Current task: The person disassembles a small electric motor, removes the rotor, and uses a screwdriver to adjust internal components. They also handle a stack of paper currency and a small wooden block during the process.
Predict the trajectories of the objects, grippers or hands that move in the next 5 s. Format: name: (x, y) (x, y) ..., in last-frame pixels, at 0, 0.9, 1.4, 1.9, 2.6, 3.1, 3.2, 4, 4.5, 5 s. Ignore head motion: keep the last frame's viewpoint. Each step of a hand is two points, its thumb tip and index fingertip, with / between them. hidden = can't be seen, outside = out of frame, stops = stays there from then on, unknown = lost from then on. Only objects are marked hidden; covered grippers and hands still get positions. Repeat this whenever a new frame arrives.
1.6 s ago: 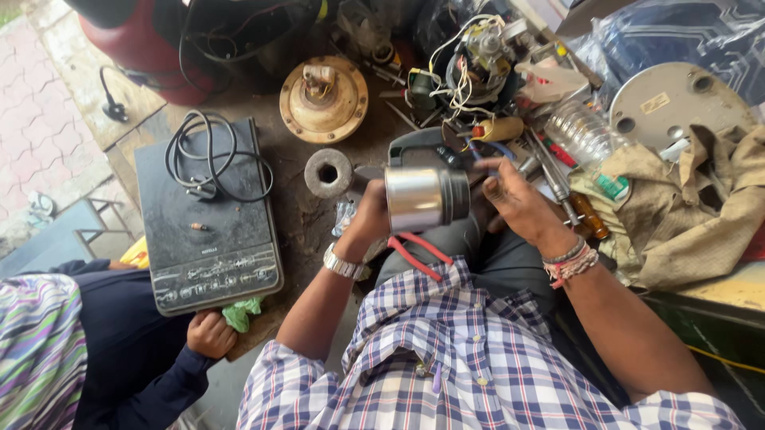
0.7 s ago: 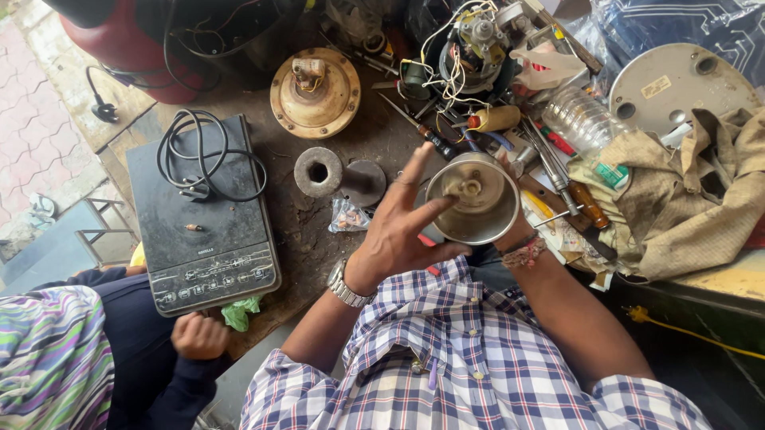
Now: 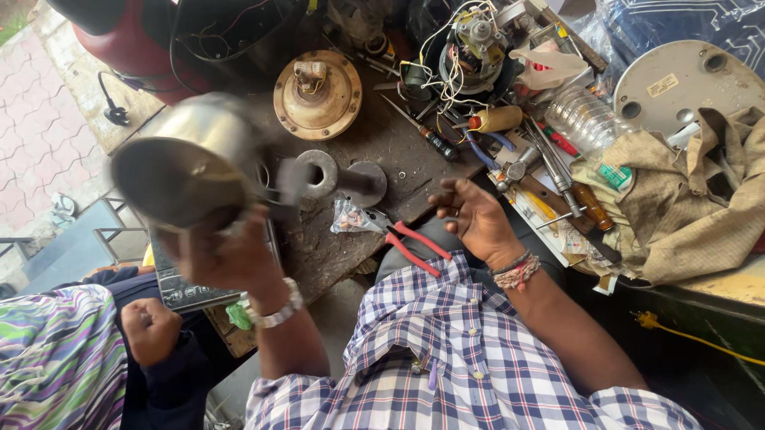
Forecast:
steel mixer jar with black handle: (191, 165) (166, 237) stops
red-handled pliers: (404, 239) (400, 235) (441, 162) (443, 152) (443, 152) (443, 152) (443, 152) (443, 152) (443, 152) (430, 154)
flanged metal pipe stand: (338, 179) (338, 179) (344, 179) (350, 161) (356, 126) stops
small clear plastic bag: (351, 217) (351, 217) (351, 217) (351, 217) (422, 184) (546, 84) (533, 109) stops
left hand: (250, 204)/(223, 206) (197, 228)/(164, 238) (379, 184)/(341, 157) (379, 163)/(370, 157) (386, 137)/(376, 130) (387, 136)/(377, 129) (386, 135)/(376, 128) (388, 139)/(377, 130) stops
right hand: (465, 185)/(446, 186) (411, 262)/(406, 227) (447, 190)/(446, 166) (410, 161)/(406, 157) (438, 195)/(441, 188) (572, 84)/(580, 59) (561, 92)/(566, 68) (602, 92)/(599, 77) (571, 103)/(572, 96) (452, 193)/(449, 167)

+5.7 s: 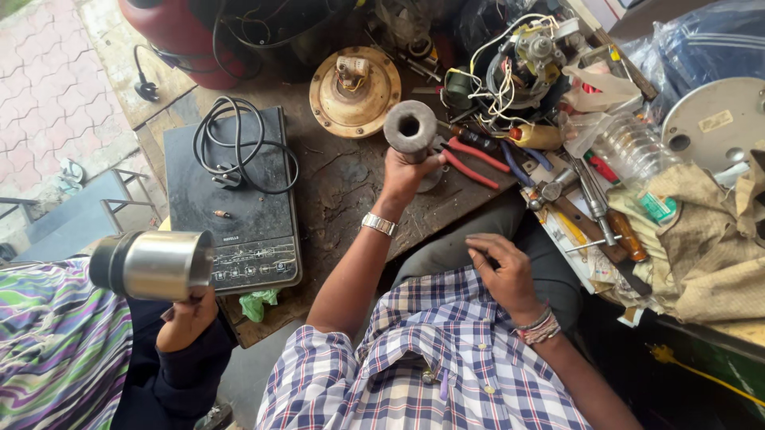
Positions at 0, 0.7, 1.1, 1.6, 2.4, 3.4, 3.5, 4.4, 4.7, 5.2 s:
flanged metal pipe stand: (415, 145) (441, 160) (465, 199) (464, 195) (418, 191) (435, 167) (435, 162) (410, 162) (304, 153) (293, 134)
left hand: (443, 159)/(434, 151) (461, 166)/(449, 153) (487, 207)/(475, 189) (486, 204)/(477, 191) (436, 203)/(426, 193) (461, 182)/(455, 166) (454, 186)/(446, 166) (436, 159)/(430, 151) (322, 136)/(309, 139) (369, 159)/(321, 156)
right hand: (471, 250)/(469, 241) (615, 205)/(553, 196) (540, 232)/(528, 215) (537, 252)/(529, 241) (544, 267)/(535, 259) (512, 275)/(503, 267) (513, 275)/(506, 265) (510, 263)/(507, 255) (497, 263)/(497, 256) (556, 150)/(551, 139)

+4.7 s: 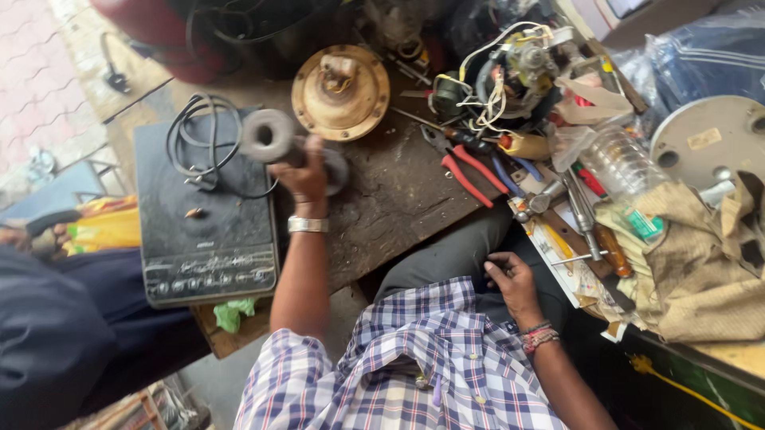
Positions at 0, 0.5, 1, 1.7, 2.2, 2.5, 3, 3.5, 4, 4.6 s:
flanged metal pipe stand: (294, 152) (286, 129) stops
motor stator with white wires: (526, 67) (526, 67) (533, 31) (443, 100) (409, 144) stops
black motor housing with rotor: (516, 92) (516, 92) (523, 68) (438, 142) (413, 171) (418, 164) stops
small oil bottle with red nozzle: (526, 146) (526, 146) (526, 146) (526, 146) (526, 146) (526, 146) (513, 126) (521, 59) stops
left hand: (313, 134)/(300, 137) (361, 159)/(312, 156) (509, 21)/(474, 13) (428, 107)/(391, 66) (396, 132)/(394, 101) (325, 162)/(313, 153) (440, 233)/(436, 205) (447, 232)/(432, 200) stops
right hand: (488, 266)/(488, 259) (550, 155)/(545, 144) (564, 25)/(539, 30) (482, 109)/(454, 109) (455, 183)/(461, 167) (470, 183)/(475, 168) (513, 133)/(505, 96) (514, 68)/(530, 39) (490, 93)/(486, 92) (454, 149)/(452, 124)

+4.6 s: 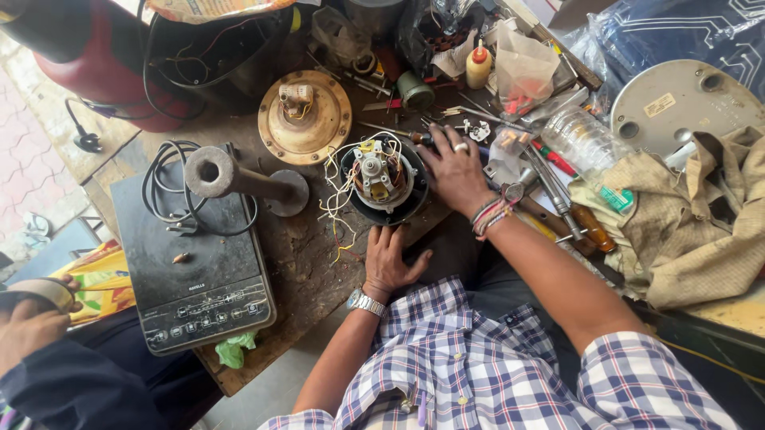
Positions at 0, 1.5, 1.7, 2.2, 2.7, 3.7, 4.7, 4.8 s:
motor stator with white wires: (375, 172) (375, 172) (375, 172) (376, 167) (377, 165) (349, 142) (320, 147) (316, 155)
black motor housing with rotor: (386, 195) (386, 195) (386, 195) (386, 195) (391, 190) (397, 178) (391, 183) (400, 185)
left hand: (429, 250)/(405, 222) (420, 248)/(405, 240) (414, 241)/(402, 233) (387, 200)/(335, 159) (393, 207)/(363, 129) (297, 138)/(357, 123) (361, 178)/(300, 135) (354, 182)/(296, 141)
right hand: (425, 169)/(420, 146) (431, 231)/(426, 220) (431, 229)/(426, 220) (432, 228)/(428, 218) (411, 203)/(428, 180) (418, 198)/(424, 169) (429, 203)/(430, 165) (439, 202)/(437, 166)

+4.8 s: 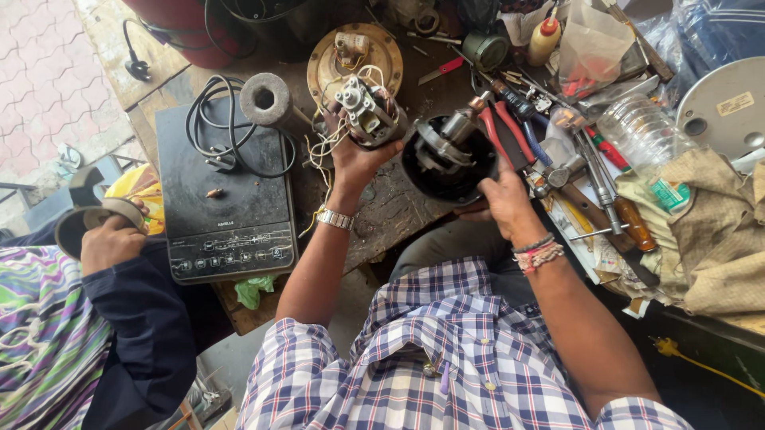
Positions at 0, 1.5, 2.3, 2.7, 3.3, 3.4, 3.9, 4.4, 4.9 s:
motor stator with white wires: (368, 112) (389, 140) stops
black motor housing with rotor: (447, 158) (469, 153) stops
purple banknote: hidden (259, 258) (312, 241) (362, 210) (507, 250) (505, 248) (503, 261) (476, 287) (473, 334)
left hand: (401, 147)/(348, 96) (452, 210)/(445, 176) (465, 220)/(437, 175) (460, 218)/(437, 172) (505, 280)/(493, 238) (502, 262)/(495, 247) (478, 267)/(475, 263) (472, 273)/(462, 266) (472, 330)/(488, 318)
right hand: (481, 183)/(484, 145) (439, 218)/(439, 195) (324, 222)/(318, 225) (385, 195)/(378, 196) (508, 244)/(528, 234) (501, 248)/(523, 236) (491, 270)/(496, 247) (414, 409)/(415, 383) (409, 380)/(420, 364)

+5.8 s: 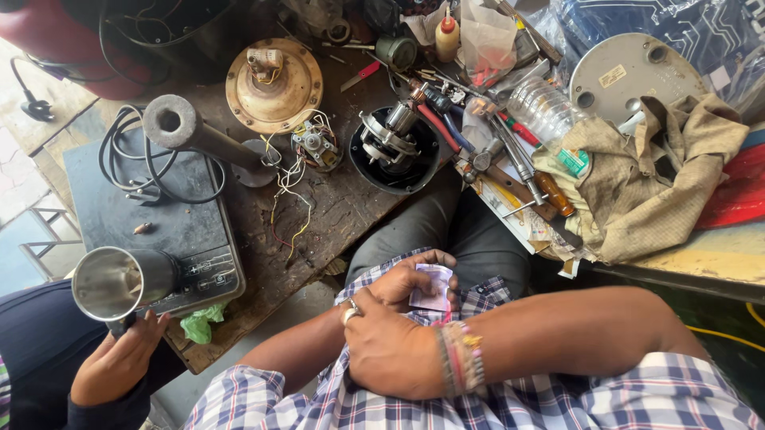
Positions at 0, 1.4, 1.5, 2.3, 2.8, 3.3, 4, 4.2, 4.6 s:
purple banknote: (433, 287) (451, 220) (452, 227) (444, 216) (444, 219) (444, 221) (430, 237) (423, 240) (411, 234)
folded stack of banknotes: hidden (433, 212) (437, 216) (436, 214) (447, 211) (441, 218) (430, 239) (423, 241) (411, 235)
yellow banknotes: hidden hidden hidden (469, 191) (462, 186) (456, 194) (256, 269) (213, 316) (217, 338)
left hand: (439, 289)/(454, 262) (409, 196)/(434, 179) (417, 199)/(440, 182) (423, 192)/(435, 184) (426, 192)/(442, 181) (436, 205)/(436, 195) (424, 229)/(420, 218) (414, 236)/(412, 225) (405, 227)/(401, 215)
right hand: (379, 355)/(373, 346) (463, 214)/(470, 193) (454, 212)/(470, 188) (461, 212)/(467, 193) (451, 226)/(461, 194) (472, 196)/(475, 190) (276, 256)/(282, 241) (238, 300)/(231, 293) (231, 330)/(212, 320)

